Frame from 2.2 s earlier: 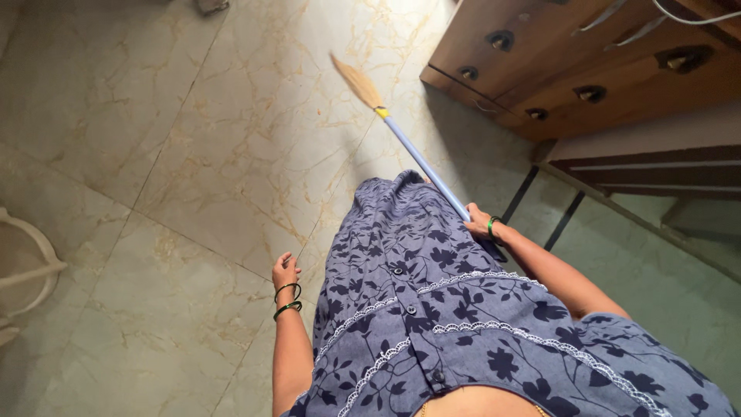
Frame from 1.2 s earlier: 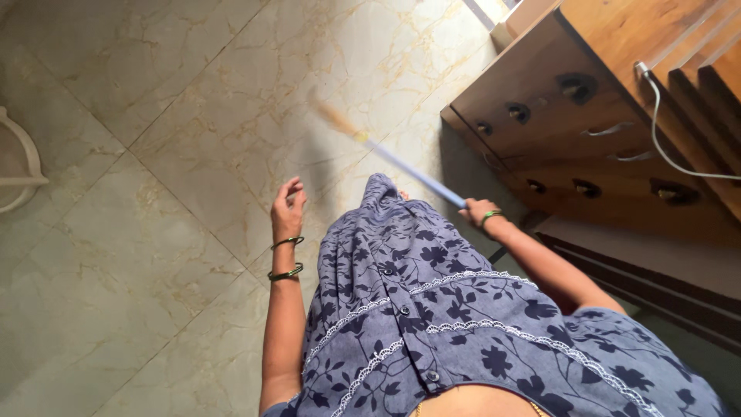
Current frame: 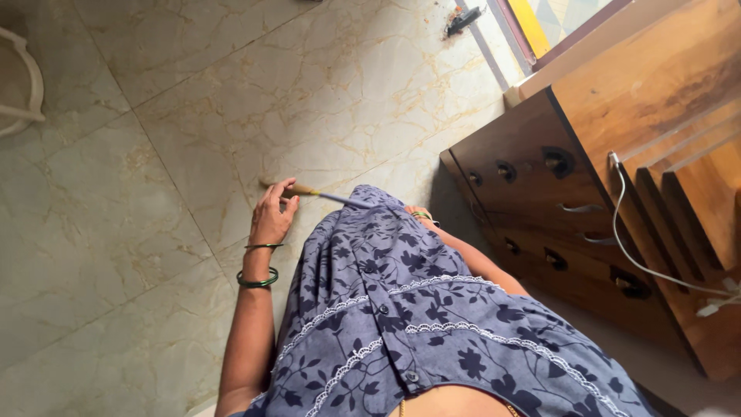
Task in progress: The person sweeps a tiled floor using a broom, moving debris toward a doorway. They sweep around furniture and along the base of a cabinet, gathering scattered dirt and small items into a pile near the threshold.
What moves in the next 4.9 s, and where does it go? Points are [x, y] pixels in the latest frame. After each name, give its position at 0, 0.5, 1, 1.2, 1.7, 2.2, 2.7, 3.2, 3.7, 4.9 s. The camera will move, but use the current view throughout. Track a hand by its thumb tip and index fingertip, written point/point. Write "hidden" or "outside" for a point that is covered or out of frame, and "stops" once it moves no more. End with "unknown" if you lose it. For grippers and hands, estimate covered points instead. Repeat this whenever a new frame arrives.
grass broom with blue handle: [336, 199] [397, 116] [300, 142] [347, 99] [268, 98] [317, 53] [256, 29] outside outside [342, 89]
left hand: [297, 199]/[293, 179] [283, 202]/[278, 184] [239, 135]/[234, 115] [212, 122]/[208, 104] [183, 88]/[183, 71] [155, 111]/[151, 97] [170, 42]/[165, 29] outside outside outside
right hand: [404, 222]/[394, 211] [427, 180]/[429, 161] [363, 173]/[356, 167] [386, 151]/[388, 144] [324, 142]/[321, 134] [351, 101]/[350, 100] [319, 67]/[316, 65] [396, 17]/[397, 17] outside [297, 98]/[288, 99]

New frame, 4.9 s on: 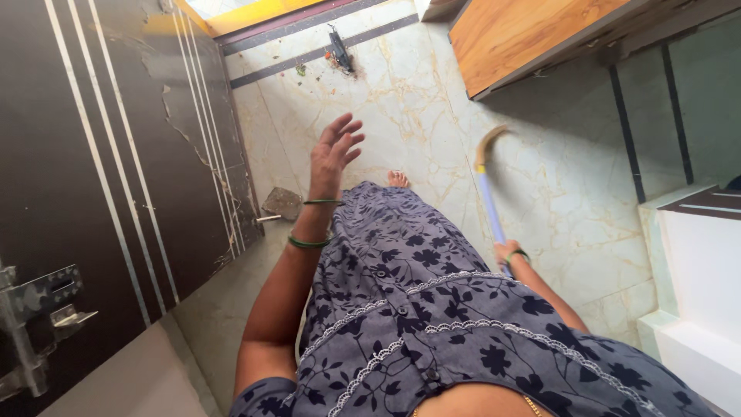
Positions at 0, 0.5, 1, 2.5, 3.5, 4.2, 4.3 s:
grass broom with blue handle: [486, 197] [482, 129] [473, 106] [384, 139] [363, 110] [404, 114] [410, 117]
left hand: [347, 136]/[348, 117] [380, 120]/[385, 109] [411, 94]/[410, 84] [298, 58]/[301, 50] [235, 33]/[237, 25] stops
right hand: [494, 241]/[495, 249] [486, 172]/[487, 175] [485, 149]/[487, 153] [381, 191]/[386, 195] [385, 195]/[388, 193] [399, 187]/[403, 192] [398, 179]/[402, 186]

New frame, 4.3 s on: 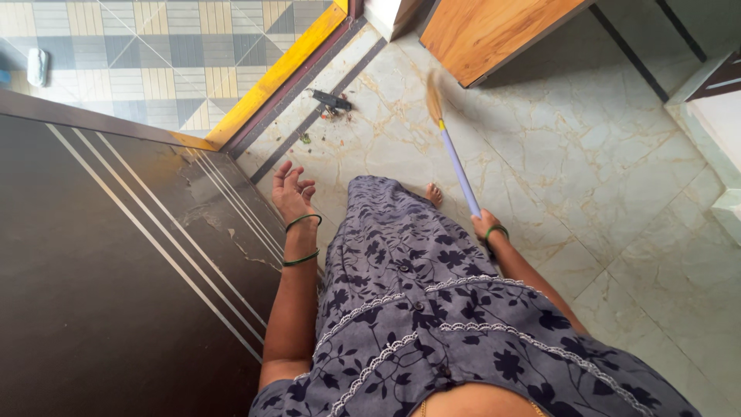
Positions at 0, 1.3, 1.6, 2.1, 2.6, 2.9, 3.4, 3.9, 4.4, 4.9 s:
grass broom with blue handle: [452, 154] [432, 24] [427, 20] outside outside outside [431, 12] outside [408, 68] [417, 127]
left hand: [294, 172]/[289, 164] [266, 94]/[261, 92] [233, 80]/[229, 77] [207, 82]/[204, 79] [259, 83]/[256, 82] [256, 65]/[253, 63] [229, 77]/[229, 74] [265, 81]/[261, 77] [227, 81]/[225, 78] [191, 128]/[186, 123]
right hand: [468, 214]/[472, 217] [459, 68]/[460, 69] [448, 59]/[447, 63] outside outside [427, 1]/[424, 6] [443, 57]/[438, 66] outside [438, 105]/[434, 122] [425, 171]/[429, 179]

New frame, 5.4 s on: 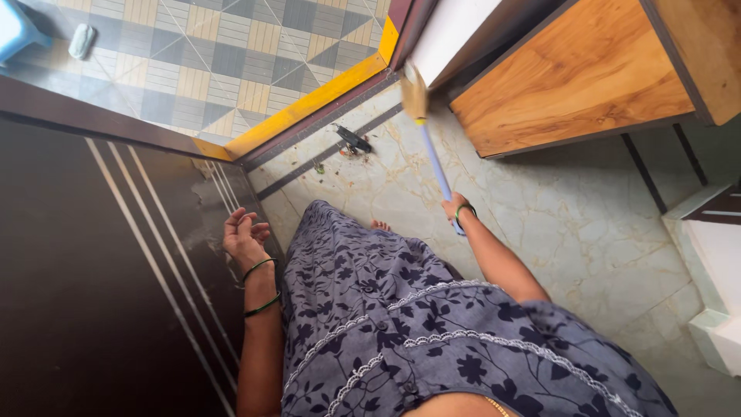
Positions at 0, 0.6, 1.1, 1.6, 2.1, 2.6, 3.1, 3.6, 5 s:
grass broom with blue handle: [431, 148] [417, 140] [418, 148] [413, 152] [408, 158] [385, 185] [440, 242] [353, 205] [362, 191]
dark crumpled wrapper: [352, 138] [352, 138] [352, 138] [352, 138] [352, 138] [352, 138] [352, 138] [296, 146] [285, 145]
small pile of leaf bits and scraps: [338, 156] [338, 156] [338, 156] [338, 156] [338, 156] [338, 156] [338, 156] [321, 165] [315, 163]
left hand: [246, 217]/[242, 211] [266, 243]/[261, 236] [270, 247]/[266, 240] [273, 245]/[267, 237] [275, 252]/[270, 245] [249, 241]/[246, 233] [243, 225]/[242, 216] [240, 226]/[239, 218] [222, 229]/[219, 222]
right hand: [440, 200]/[445, 200] [461, 209]/[465, 197] [463, 224]/[468, 207] [464, 232]/[469, 211] [464, 234]/[469, 212] [424, 251]/[428, 240] [439, 302]/[444, 304] [378, 271]/[381, 255] [416, 263]/[418, 261]

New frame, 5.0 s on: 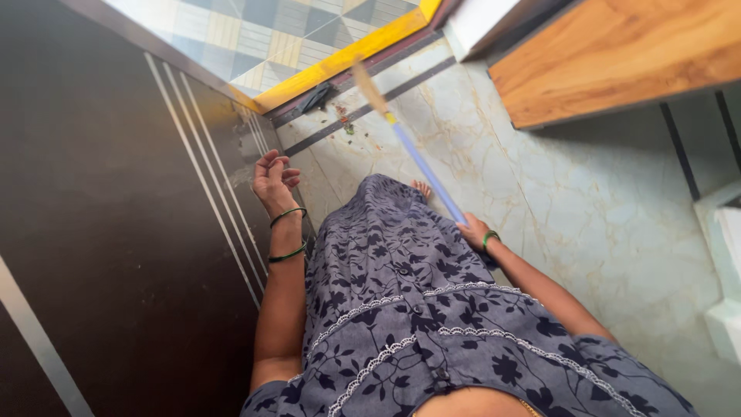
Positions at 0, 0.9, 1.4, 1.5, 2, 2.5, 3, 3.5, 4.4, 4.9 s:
grass broom with blue handle: [408, 144] [444, 109] [475, 156] [470, 137] [418, 44] [388, 100] [357, 121] [361, 123] [385, 118] [439, 89]
dark crumpled wrapper: [316, 97] [316, 97] [316, 97] [316, 97] [302, 72] [285, 36] stops
left hand: [278, 161]/[275, 154] [352, 202]/[345, 197] [356, 223]/[349, 218] [355, 230]/[348, 225] [344, 252]/[336, 248] [311, 260]/[304, 256] [309, 289]/[303, 285] [321, 272]/[314, 268] [346, 229]/[340, 223] [350, 224]/[343, 218]
right hand: [457, 221]/[459, 220] [503, 156]/[504, 147] [542, 132]/[538, 125] [534, 114]/[533, 109] [501, 57]/[502, 45] [466, 127]/[466, 115] [417, 158]/[422, 152] [432, 161]/[436, 156] [465, 156]/[465, 148] [497, 105]/[499, 97]

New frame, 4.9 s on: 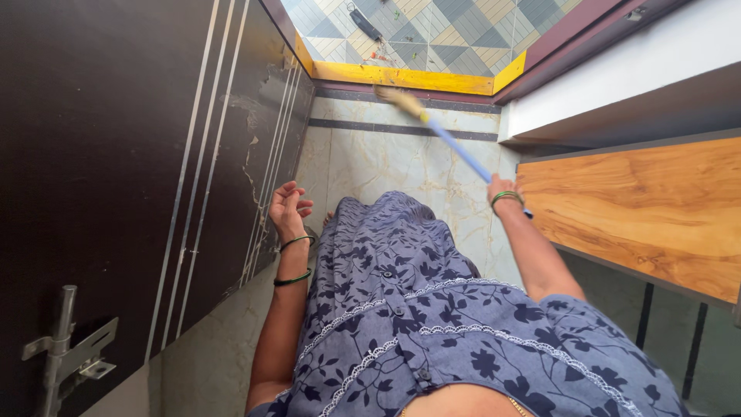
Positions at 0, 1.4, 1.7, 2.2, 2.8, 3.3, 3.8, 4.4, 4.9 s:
grass broom with blue handle: [449, 140] [386, 131] [424, 128] [461, 130] [391, 122] [442, 130] [452, 112] [480, 133] [398, 123]
left hand: [295, 192]/[293, 184] [266, 198]/[265, 191] [278, 191]/[276, 184] [285, 191]/[284, 183] [272, 193]/[270, 186] [269, 197]/[268, 189] [277, 193]/[277, 185] [280, 195]/[279, 187] [283, 184]/[283, 175]
right hand: [487, 183]/[494, 179] [420, 199]/[427, 198] [445, 203]/[454, 195] [476, 207]/[485, 201] [394, 170]/[394, 178] [472, 191]/[479, 183] [478, 199]/[489, 185] [482, 216]/[494, 205] [407, 188]/[410, 188]

